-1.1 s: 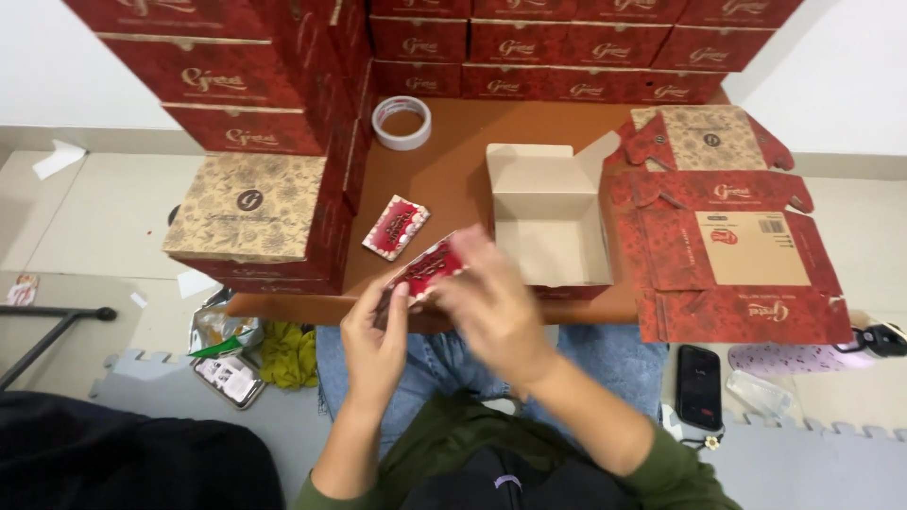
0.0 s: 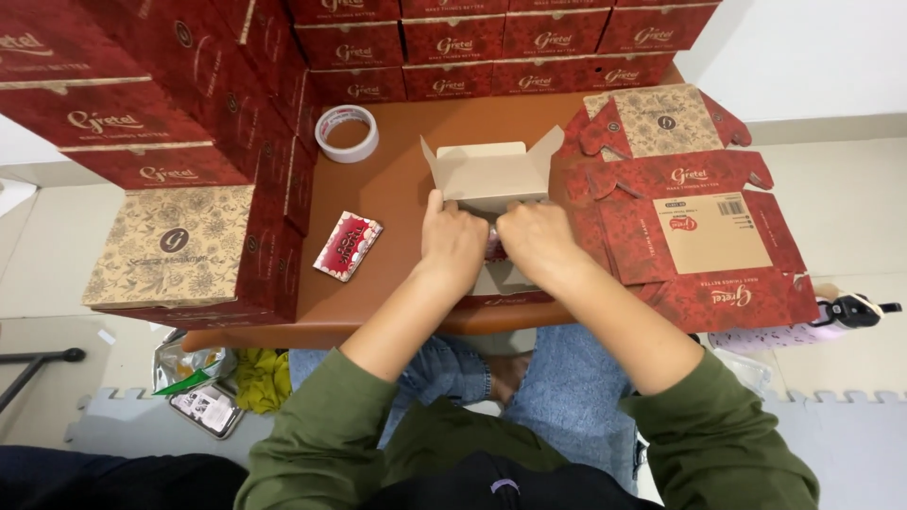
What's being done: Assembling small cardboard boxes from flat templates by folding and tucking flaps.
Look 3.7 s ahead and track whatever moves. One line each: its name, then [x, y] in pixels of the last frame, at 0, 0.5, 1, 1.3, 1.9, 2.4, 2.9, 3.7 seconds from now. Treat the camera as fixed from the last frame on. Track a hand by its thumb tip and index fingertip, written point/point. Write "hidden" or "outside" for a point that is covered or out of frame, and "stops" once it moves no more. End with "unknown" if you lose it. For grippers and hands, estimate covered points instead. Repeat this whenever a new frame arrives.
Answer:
red card with decorative border: [493, 241] [479, 260] [479, 260] [479, 260] [479, 260] [479, 260] hidden hidden
red cardboard box with floral tan lid: [492, 220] [499, 216] [483, 245] [490, 249] [486, 256] stops
left hand: [466, 231]/[470, 237] [450, 164]/[432, 129] [427, 214]/[424, 185] [424, 250]/[424, 206] [426, 275]/[430, 219] [412, 246]/[406, 200] [420, 277]/[417, 214] [436, 296]/[434, 280]
right hand: [510, 227]/[514, 229] [566, 127]/[575, 99] [569, 245]/[571, 202] [560, 240]/[557, 198] [549, 272]/[538, 231] [553, 256]/[536, 221] [554, 279]/[537, 234] [547, 292]/[543, 276]

